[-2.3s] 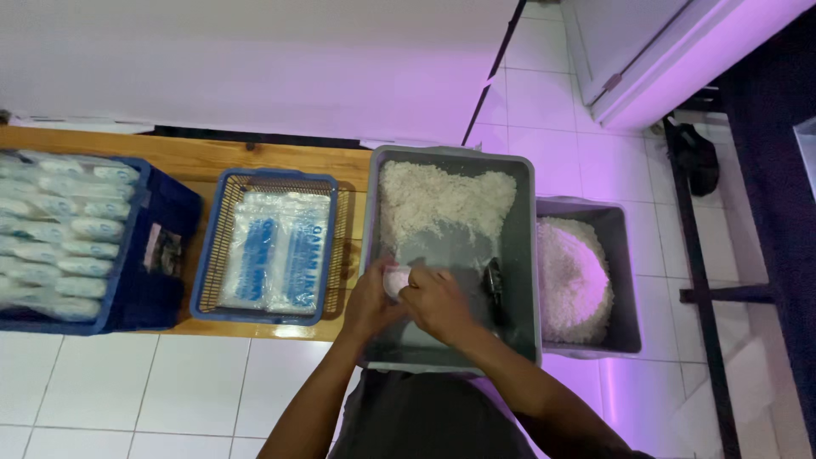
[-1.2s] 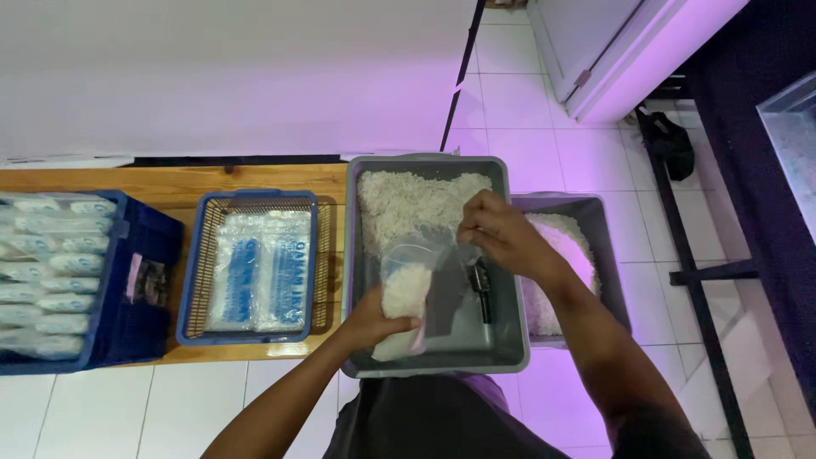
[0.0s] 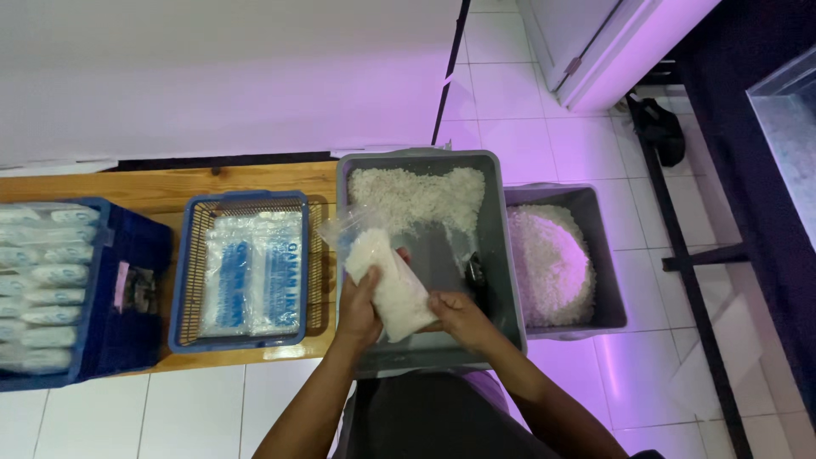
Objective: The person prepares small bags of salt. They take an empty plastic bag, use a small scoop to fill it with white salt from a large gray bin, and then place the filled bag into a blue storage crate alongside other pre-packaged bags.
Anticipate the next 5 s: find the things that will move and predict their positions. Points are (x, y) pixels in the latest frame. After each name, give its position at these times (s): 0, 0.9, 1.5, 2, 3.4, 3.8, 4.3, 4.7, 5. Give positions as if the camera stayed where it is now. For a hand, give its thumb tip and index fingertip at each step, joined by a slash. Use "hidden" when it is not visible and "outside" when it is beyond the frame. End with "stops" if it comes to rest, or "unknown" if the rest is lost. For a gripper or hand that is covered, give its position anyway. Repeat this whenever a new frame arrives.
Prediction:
filled salt bag with blue print: (386, 283) (432, 273) (425, 260) (420, 279) (419, 282) (416, 289) (419, 292) (419, 287) (418, 279)
left hand: (379, 262)/(384, 244) (393, 270)/(389, 223) (373, 251)/(379, 217) (413, 260)/(416, 250) (428, 302)/(415, 268) (428, 303)/(419, 283) (426, 298)/(420, 285) (429, 297)/(424, 280) (431, 296)/(430, 275)
right hand: (424, 297)/(410, 305) (481, 272)/(448, 268) (403, 299)/(404, 254) (426, 278)/(414, 278) (411, 317)/(407, 300) (412, 312)/(405, 307) (415, 308)/(408, 307) (417, 302)/(412, 304) (420, 297)/(419, 300)

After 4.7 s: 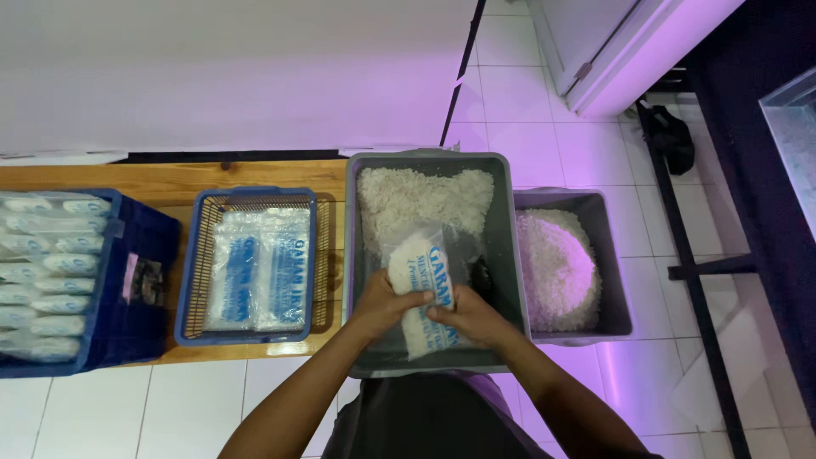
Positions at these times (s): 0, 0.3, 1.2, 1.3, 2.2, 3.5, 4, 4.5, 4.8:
filled salt bag with blue print: (425, 289) (424, 281) (434, 285) (426, 279) (413, 284) stops
left hand: (435, 300)/(430, 283) (437, 299)/(437, 278) (444, 305)/(441, 275) (437, 297)/(436, 282) (424, 269)/(418, 256) (428, 296)/(428, 283) (412, 262)/(407, 274) (423, 296)/(421, 274) (419, 298)/(419, 273)
right hand: (423, 305)/(417, 307) (426, 299)/(424, 302) (433, 297)/(425, 286) (429, 300)/(422, 294) (408, 301)/(406, 295) (424, 295)/(423, 267) (416, 319)/(408, 301) (434, 273)/(438, 267) (438, 270)/(438, 264)

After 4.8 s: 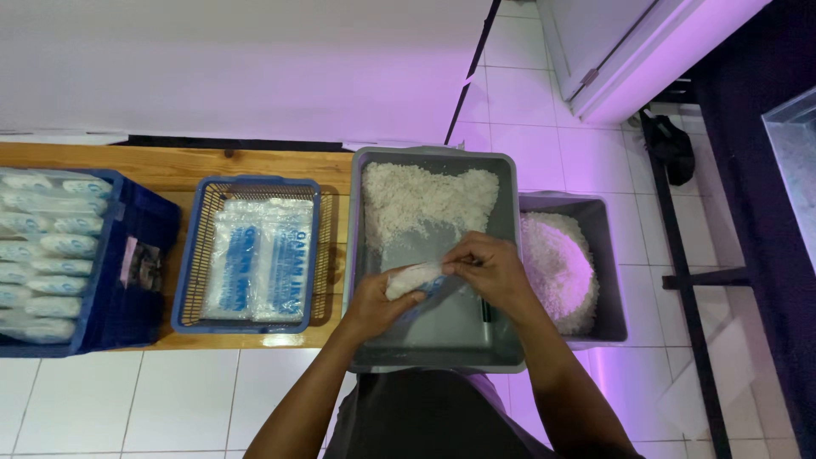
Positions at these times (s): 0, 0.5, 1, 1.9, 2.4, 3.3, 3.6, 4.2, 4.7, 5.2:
filled salt bag with blue print: (414, 282) (413, 286) (414, 292) (413, 293) (411, 294) (412, 298) (416, 295) (430, 300) (367, 321) (353, 334)
left hand: (421, 294)/(422, 269) (423, 297)/(420, 274) (426, 302)/(425, 275) (425, 299)/(424, 276) (427, 299)/(425, 276) (429, 299)/(430, 293) (433, 298)/(429, 287) (413, 266)/(424, 282) (365, 319)/(367, 296) (344, 342)/(359, 327)
right hand: (443, 267)/(442, 261) (442, 262)/(440, 266) (430, 272)/(434, 275) (427, 277)/(430, 278) (421, 286)/(422, 280) (413, 281)/(418, 281) (420, 283)/(420, 270) (428, 303)/(424, 311) (402, 287)/(404, 310) (381, 269)/(374, 286)

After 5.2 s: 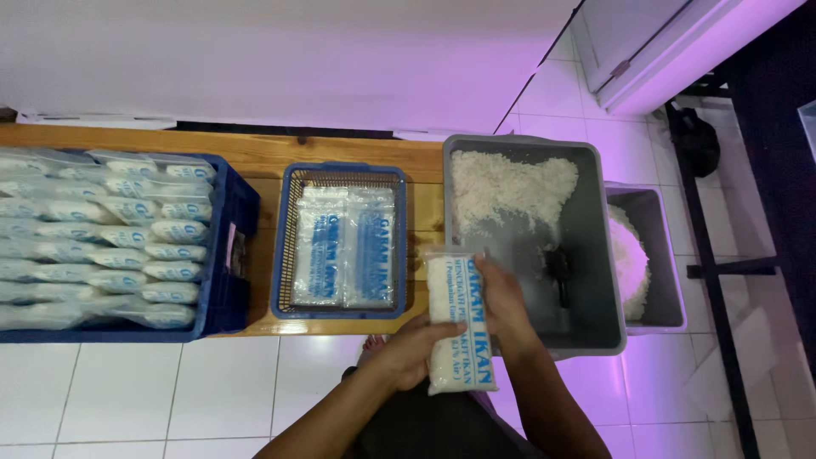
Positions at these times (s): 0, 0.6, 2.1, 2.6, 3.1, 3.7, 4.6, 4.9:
filled salt bag with blue print: (459, 320) (430, 289) (233, 291) (128, 287) (55, 298) (24, 297) outside (14, 232)
left hand: (464, 328)/(468, 313) (438, 318)/(438, 299) (229, 315)/(253, 312) (112, 307)/(144, 311) (24, 321)/(61, 325) (10, 322)/(47, 325) (7, 250)/(14, 228) (59, 255)/(58, 236)
right hand: (477, 257)/(470, 274) (432, 265)/(419, 274) (227, 275)/(226, 271) (136, 257)/(140, 253) (92, 249)/(84, 252) (32, 244)/(39, 250) outside outside

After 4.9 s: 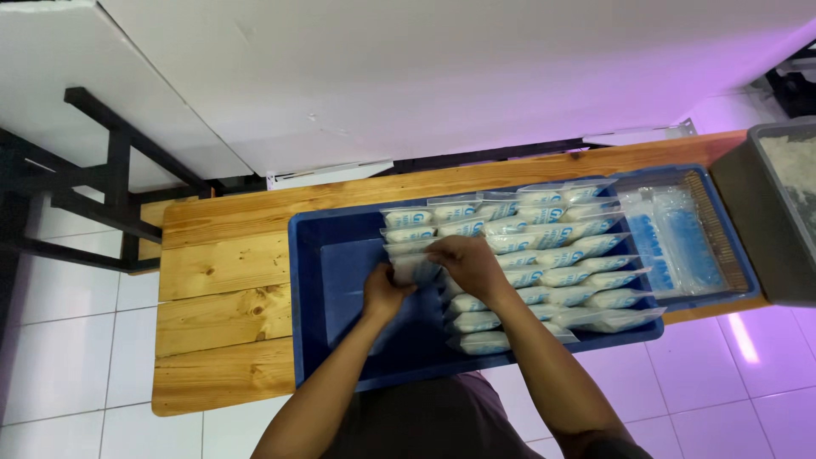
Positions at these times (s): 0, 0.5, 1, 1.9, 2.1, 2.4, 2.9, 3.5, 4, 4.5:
left hand: (417, 287)/(397, 271) (416, 290)/(395, 274) (414, 296)/(388, 277) (566, 311)/(540, 259) (576, 313)/(550, 260) (581, 323)/(561, 270) (640, 323)/(613, 272) (689, 286)/(668, 260) (675, 282)/(661, 261) (687, 279)/(682, 263)
right hand: (429, 252)/(426, 244) (427, 258)/(427, 258) (436, 254)/(431, 245) (530, 299)/(525, 302) (539, 307)/(532, 305) (539, 314)/(548, 314) (586, 310)/(596, 309) (644, 276)/(642, 278) (622, 276)/(630, 256) (646, 265)/(655, 251)

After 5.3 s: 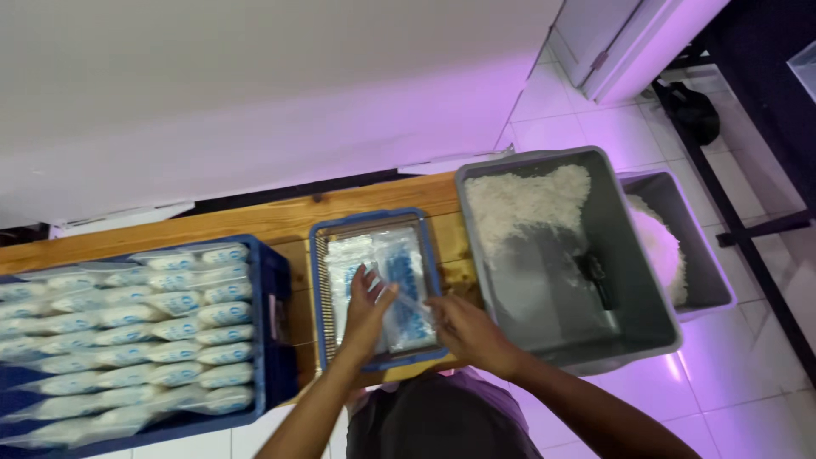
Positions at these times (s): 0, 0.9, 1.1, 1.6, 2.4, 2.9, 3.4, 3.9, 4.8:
empty clear bag with blue print: (400, 297) (465, 285) (540, 290) (652, 285) (597, 300) (578, 303) (551, 300) (524, 306) (524, 304)
small black scoop: (594, 273) (594, 273) (594, 273) (594, 273) (594, 273) (594, 273) (594, 273) (570, 269) (522, 308)
left hand: (397, 286)/(362, 268) (480, 316)/(449, 238) (534, 335)/(495, 239) (649, 331)/(605, 245) (602, 338)/(571, 264) (571, 327)/(563, 265) (560, 330)/(525, 272) (537, 326)/(500, 278) (542, 324)/(500, 277)
right hand: (438, 329)/(425, 301) (460, 347)/(468, 319) (529, 313)/(525, 290) (630, 289)/(625, 271) (579, 294)/(574, 284) (571, 293)/(558, 284) (573, 271)/(564, 273) (580, 289)/(584, 295) (536, 318)/(540, 319)

